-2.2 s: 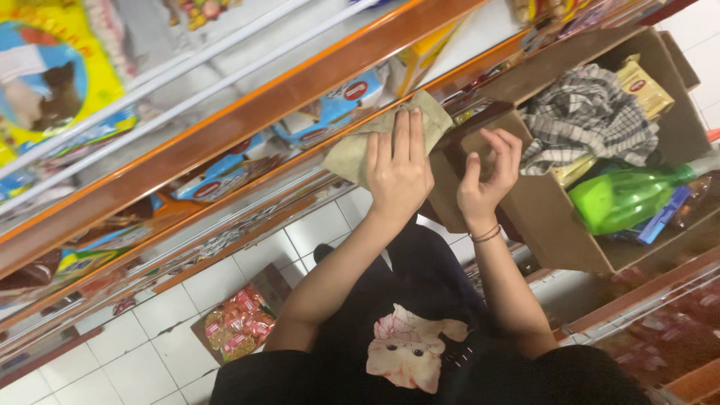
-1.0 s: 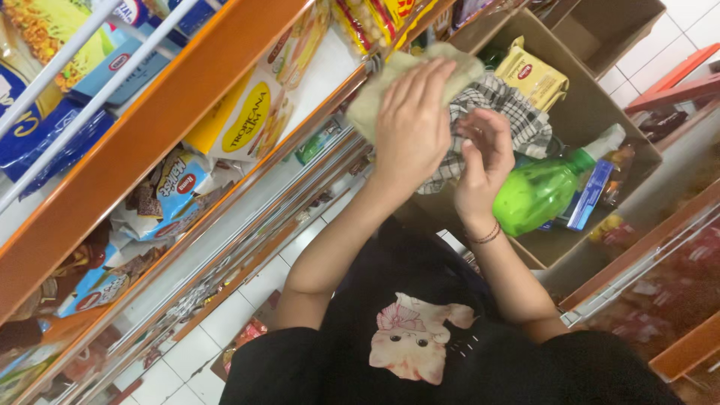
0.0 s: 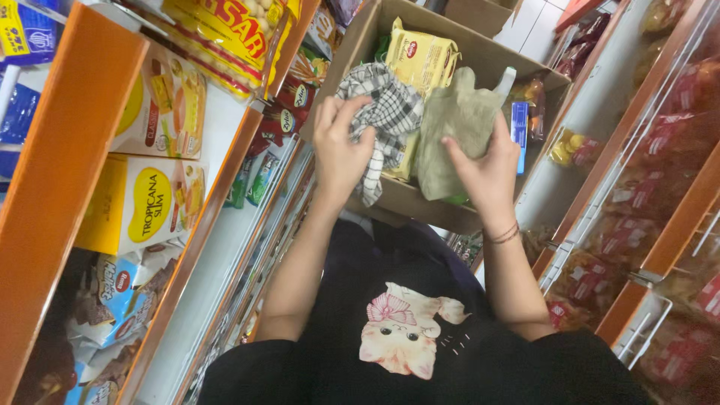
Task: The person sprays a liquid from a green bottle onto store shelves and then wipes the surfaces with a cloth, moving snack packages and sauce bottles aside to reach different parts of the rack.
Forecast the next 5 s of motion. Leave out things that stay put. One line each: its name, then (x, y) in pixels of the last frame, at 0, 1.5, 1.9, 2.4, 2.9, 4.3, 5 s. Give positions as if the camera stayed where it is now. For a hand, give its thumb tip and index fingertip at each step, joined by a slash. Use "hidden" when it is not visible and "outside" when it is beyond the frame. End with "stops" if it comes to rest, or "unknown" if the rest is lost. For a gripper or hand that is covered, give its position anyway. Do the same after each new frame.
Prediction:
olive green cloth: (459, 135) (418, 145) stops
black and white checkered cloth: (380, 113) (373, 146) (385, 162) (369, 149) (375, 141) (389, 153) (336, 142)
left hand: (365, 131)/(366, 101) (309, 107)/(327, 91) (318, 120)/(354, 100) (313, 173)/(321, 109) (336, 207)/(307, 154) (381, 259)/(381, 232) (359, 186)/(335, 137)
right hand: (446, 140)/(471, 109) (441, 132)/(436, 124) (440, 89)/(420, 102) (409, 128)/(385, 106) (433, 84)/(399, 73) (416, 109)/(406, 91) (393, 166)/(394, 145)

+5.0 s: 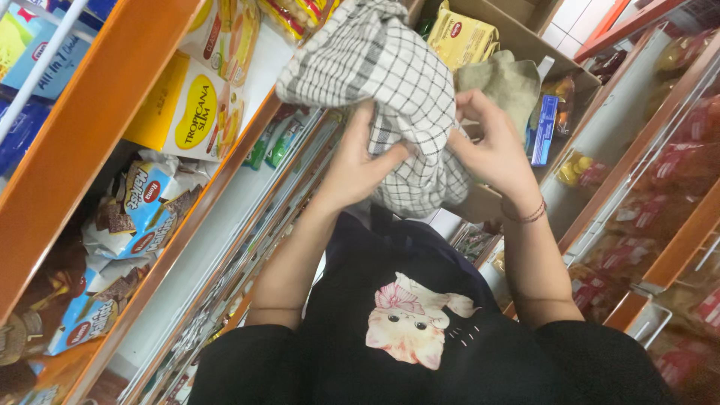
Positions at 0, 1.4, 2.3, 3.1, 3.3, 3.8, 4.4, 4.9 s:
black and white checkered cloth: (388, 101) (391, 149) (462, 188) (406, 110) (405, 80) (441, 130) (356, 183) hidden
left hand: (405, 147)/(389, 95) (319, 138)/(308, 69) (441, 163)/(447, 153) (383, 98)/(360, 65) (408, 121)/(393, 109) (422, 122)/(411, 94) (356, 226)/(325, 177) unknown
right hand: (443, 131)/(445, 111) (480, 132)/(491, 86) (505, 83)/(498, 77) (460, 78)/(481, 66) (432, 113)/(413, 99) (475, 106)/(423, 88) (484, 102)/(357, 141) unknown

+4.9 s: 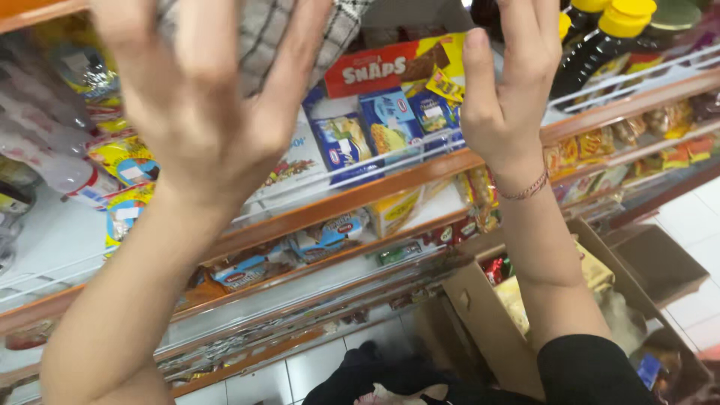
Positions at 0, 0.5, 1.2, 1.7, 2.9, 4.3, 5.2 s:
black and white checkered cloth: (270, 34) outside outside outside outside (36, 42) (31, 9)
left hand: (266, 72)/(298, 22) outside outside outside outside (63, 98)/(46, 11) (68, 70)/outside
right hand: (473, 34)/outside outside outside outside outside (279, 54)/outside (149, 69)/outside

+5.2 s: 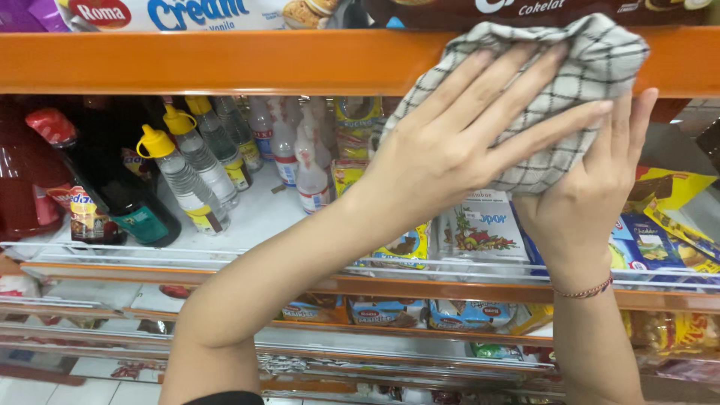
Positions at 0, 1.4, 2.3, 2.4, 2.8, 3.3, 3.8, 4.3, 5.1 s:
black and white checkered cloth: (529, 101) (127, 101) (90, 109) (69, 111) (14, 117) outside outside outside outside
left hand: (507, 142)/(581, 99) (139, 122)/(147, 75) (97, 137)/(100, 92) (79, 140)/(75, 92) (26, 150)/(12, 98) outside outside outside outside
right hand: (519, 146)/(577, 83) (250, 149)/(239, 82) (201, 162)/(162, 91) (180, 159)/(137, 94) (110, 164)/(55, 99) (19, 157)/outside outside outside outside

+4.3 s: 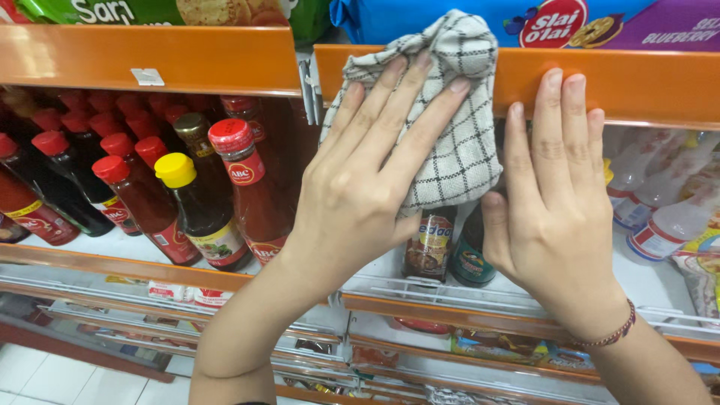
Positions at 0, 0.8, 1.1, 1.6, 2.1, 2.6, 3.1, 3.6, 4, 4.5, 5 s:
black and white checkered cloth: (422, 113) (361, 177) (397, 313) (469, 317) (397, 307) (432, 329) (450, 327) (461, 318) (547, 321) (674, 335) outside
left hand: (411, 190)/(455, 87) (369, 219)/(374, 152) (407, 325)/(403, 298) (476, 331)/(502, 316) (417, 334)/(412, 307) (436, 332)/(452, 322) (449, 338)/(477, 330) (478, 333)/(496, 318) (578, 332)/(602, 321) (711, 350)/outside outside
right hand: (498, 192)/(522, 108) (509, 178)/(539, 103) (544, 280)/(545, 226) (524, 325)/(533, 303) (508, 332)/(497, 317) (496, 338)/(488, 334) (496, 346)/(496, 335) (542, 354)/(536, 339) (666, 373)/(665, 355) outside outside

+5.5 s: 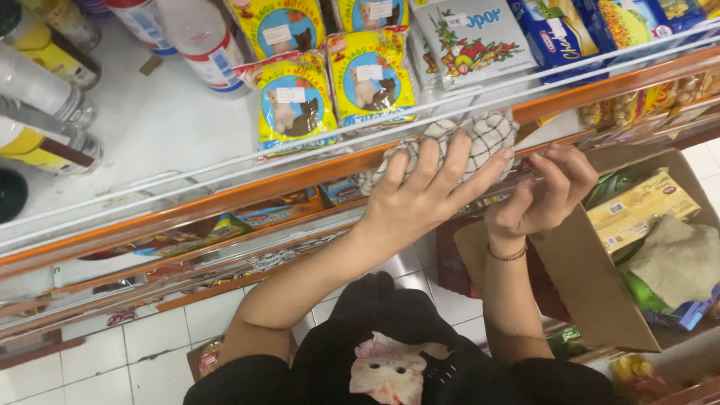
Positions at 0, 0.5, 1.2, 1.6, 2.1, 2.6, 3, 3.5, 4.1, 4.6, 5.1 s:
black and white checkered cloth: (450, 152) (552, 107) outside outside outside (711, 54) outside outside outside outside (518, 146)
left hand: (461, 169)/(498, 150) (565, 121)/(618, 92) outside outside outside outside outside outside outside outside (533, 146)/(548, 134)
right hand: (524, 179)/(533, 159) (638, 116)/(653, 90) outside outside outside outside outside outside outside outside (705, 107)/(717, 93)

